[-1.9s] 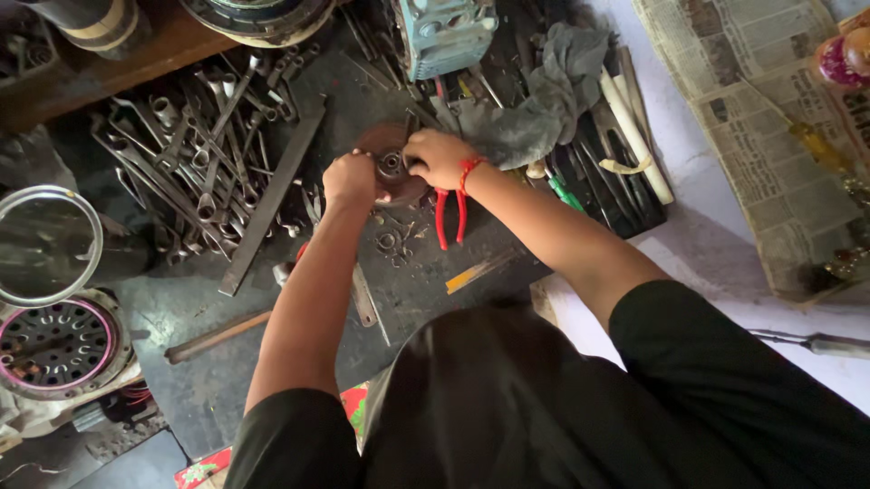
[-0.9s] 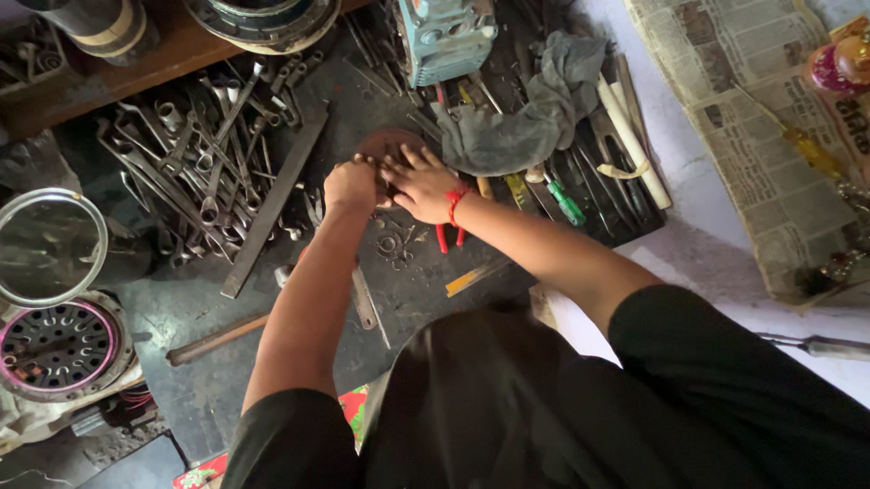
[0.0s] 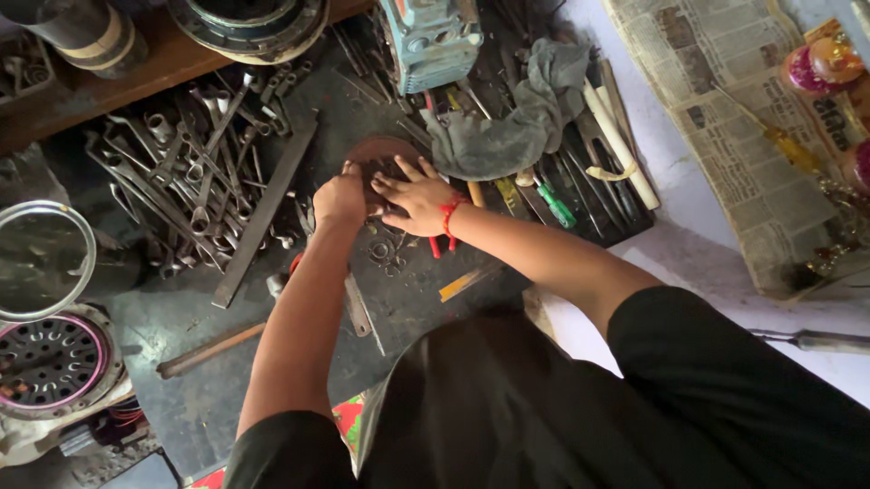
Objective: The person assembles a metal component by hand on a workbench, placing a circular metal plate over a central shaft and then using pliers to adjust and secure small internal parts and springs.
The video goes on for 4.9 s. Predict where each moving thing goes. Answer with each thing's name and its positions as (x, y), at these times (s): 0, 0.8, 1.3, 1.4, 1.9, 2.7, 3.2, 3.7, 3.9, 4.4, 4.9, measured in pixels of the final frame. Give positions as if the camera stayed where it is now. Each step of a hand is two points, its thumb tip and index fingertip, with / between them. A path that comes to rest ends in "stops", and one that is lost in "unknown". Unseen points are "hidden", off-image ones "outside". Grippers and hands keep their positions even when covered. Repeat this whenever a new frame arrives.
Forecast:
left hand: (375, 208)/(354, 172) (378, 214)/(356, 164) (376, 231)/(360, 170) (378, 228)/(358, 179) (379, 224)/(364, 170) (374, 219)/(360, 181) (371, 218)/(361, 192) (376, 217)/(361, 170) (377, 223)/(362, 168) (372, 215)/(357, 178) (369, 221)/(361, 192)
right hand: (385, 221)/(372, 180) (390, 197)/(384, 154) (400, 213)/(394, 174) (386, 195)/(387, 157) (393, 204)/(391, 163) (382, 185)/(380, 150) (394, 215)/(395, 174) (394, 211)/(394, 170) (394, 212)/(391, 169) (398, 224)/(390, 181) (433, 156)/(438, 147)

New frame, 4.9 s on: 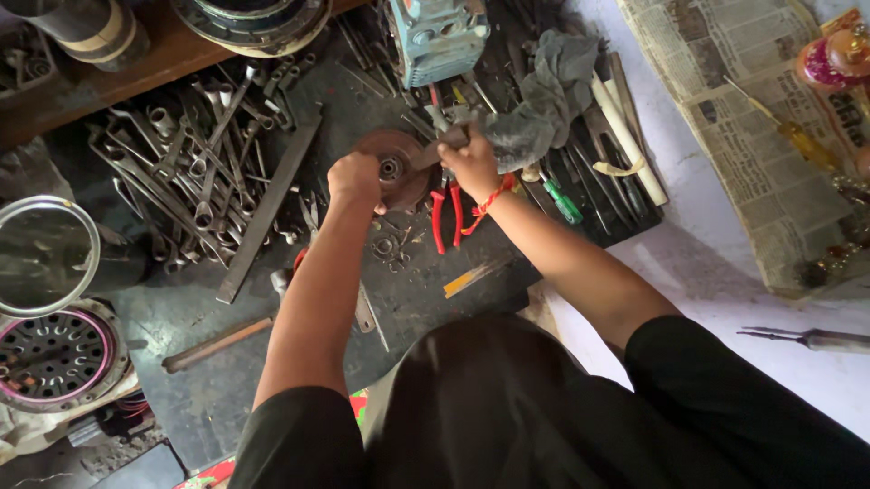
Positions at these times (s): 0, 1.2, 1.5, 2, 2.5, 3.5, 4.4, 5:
small strip of sandpaper: (438, 147) (422, 152) (419, 157) (404, 169) (399, 175) (396, 176) (395, 162) (395, 161)
left hand: (376, 211)/(368, 182) (386, 213)/(368, 165) (385, 214)/(367, 174) (381, 212)/(366, 168) (381, 211)/(366, 153) (377, 209)/(362, 175) (382, 204)/(370, 166) (382, 209)/(370, 175)
right hand: (441, 146)/(446, 137) (423, 165)/(417, 141) (426, 164)/(416, 148) (411, 186)/(402, 176) (412, 188)/(396, 184) (406, 191)/(390, 184) (403, 181)/(385, 165) (408, 186)/(385, 151)

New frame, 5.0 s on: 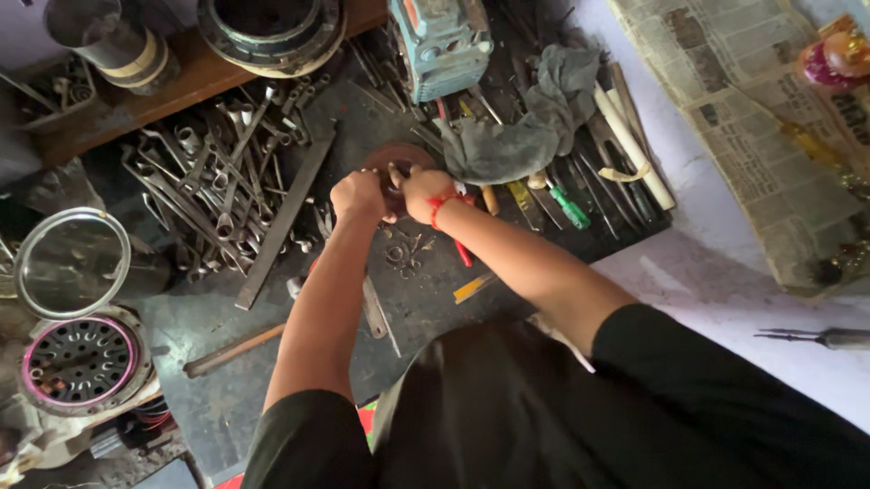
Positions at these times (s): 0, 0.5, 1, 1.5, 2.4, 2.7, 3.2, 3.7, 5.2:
small strip of sandpaper: (400, 173) (403, 175) (403, 179) (405, 194) (402, 193) (409, 193) (414, 186) (415, 179) hidden
left hand: (388, 220)/(376, 187) (391, 222)/(375, 188) (390, 217)/(375, 190) (393, 223)/(378, 171) (392, 218)/(377, 184) (389, 218)/(373, 186) (389, 219)/(375, 184) (392, 219)/(376, 170) (385, 195)/(371, 182)
right hand: (413, 197)/(390, 163) (422, 208)/(396, 173) (422, 205)/(393, 179) (422, 211)/(394, 192) (423, 216)/(398, 199) (425, 206)/(407, 196) (419, 198)/(410, 194) (422, 191)/(419, 185) (401, 188)/(391, 165)

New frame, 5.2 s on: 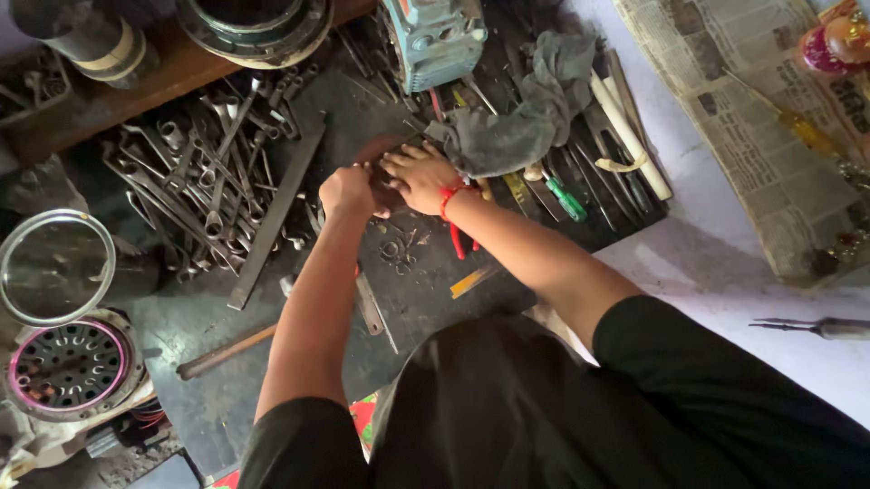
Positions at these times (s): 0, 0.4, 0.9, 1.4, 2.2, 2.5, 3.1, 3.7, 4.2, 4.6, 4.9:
left hand: (379, 191)/(365, 178) (383, 220)/(367, 166) (385, 216)/(369, 170) (383, 217)/(369, 165) (380, 209)/(361, 167) (374, 196)/(366, 173) (377, 209)/(364, 189) (379, 204)/(366, 187) (371, 197)/(363, 188) (376, 197)/(363, 173) (369, 190)/(364, 189)
right hand: (395, 183)/(384, 161) (396, 209)/(387, 177) (393, 212)/(388, 179) (394, 207)/(389, 175) (384, 199)/(381, 166) (381, 214)/(381, 177) (392, 200)/(383, 169) (390, 207)/(389, 166) (386, 213)/(387, 168) (390, 220)/(392, 176) (385, 205)/(383, 166)

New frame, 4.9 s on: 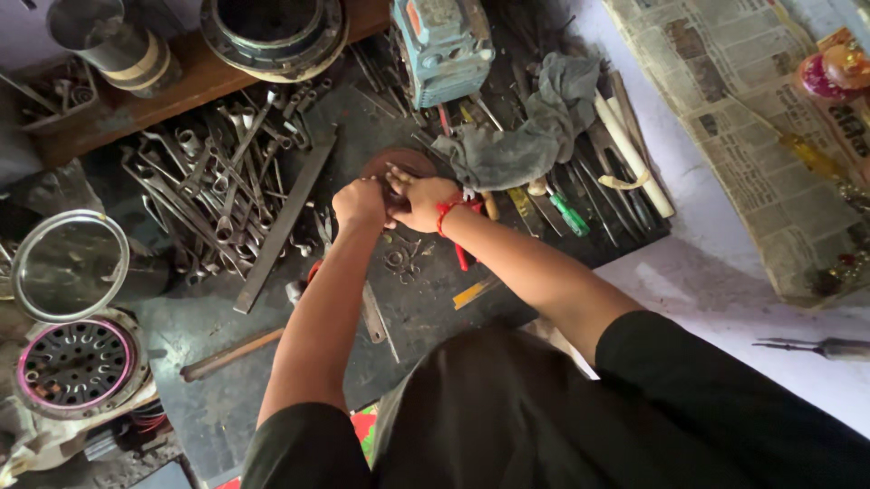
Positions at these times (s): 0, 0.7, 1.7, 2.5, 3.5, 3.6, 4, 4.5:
small strip of sandpaper: hidden hidden hidden (406, 193) (414, 183) (415, 182) (397, 177) hidden
right hand: (392, 212)/(392, 173) (393, 219)/(399, 179) (390, 201)/(385, 162) (414, 219)/(403, 195) (421, 195)/(416, 183) (420, 193)/(414, 182) (400, 184)/(397, 173) (397, 173)/(399, 169)

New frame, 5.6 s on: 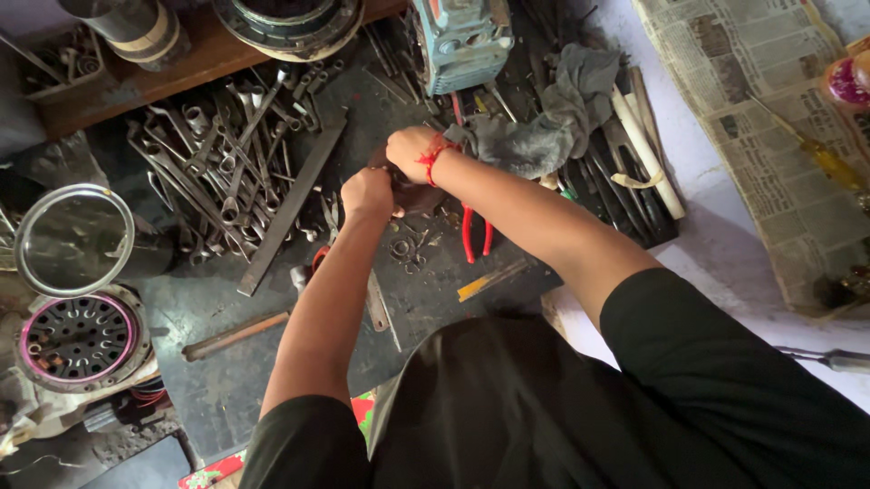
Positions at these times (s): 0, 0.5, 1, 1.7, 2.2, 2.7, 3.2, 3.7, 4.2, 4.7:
small strip of sandpaper: hidden hidden (412, 157) (410, 155) (413, 157) (411, 159) (411, 159) (413, 123) (418, 142) (423, 156)
left hand: (394, 207)/(385, 189) (390, 194)/(387, 189) (392, 205)/(385, 193) (393, 205)/(385, 189) (390, 192)/(385, 190) (392, 202)/(386, 187) (392, 196)/(387, 191) (395, 211)/(386, 191) (389, 185)/(385, 192) (392, 197)/(387, 189)
right hand: (404, 160)/(405, 158) (399, 165)/(404, 157) (413, 170)/(401, 157) (407, 172)/(403, 155) (412, 171)/(403, 160) (404, 179)/(410, 155) (404, 178)/(407, 153) (402, 133)/(407, 131) (413, 140)/(409, 137) (428, 169)/(418, 154)

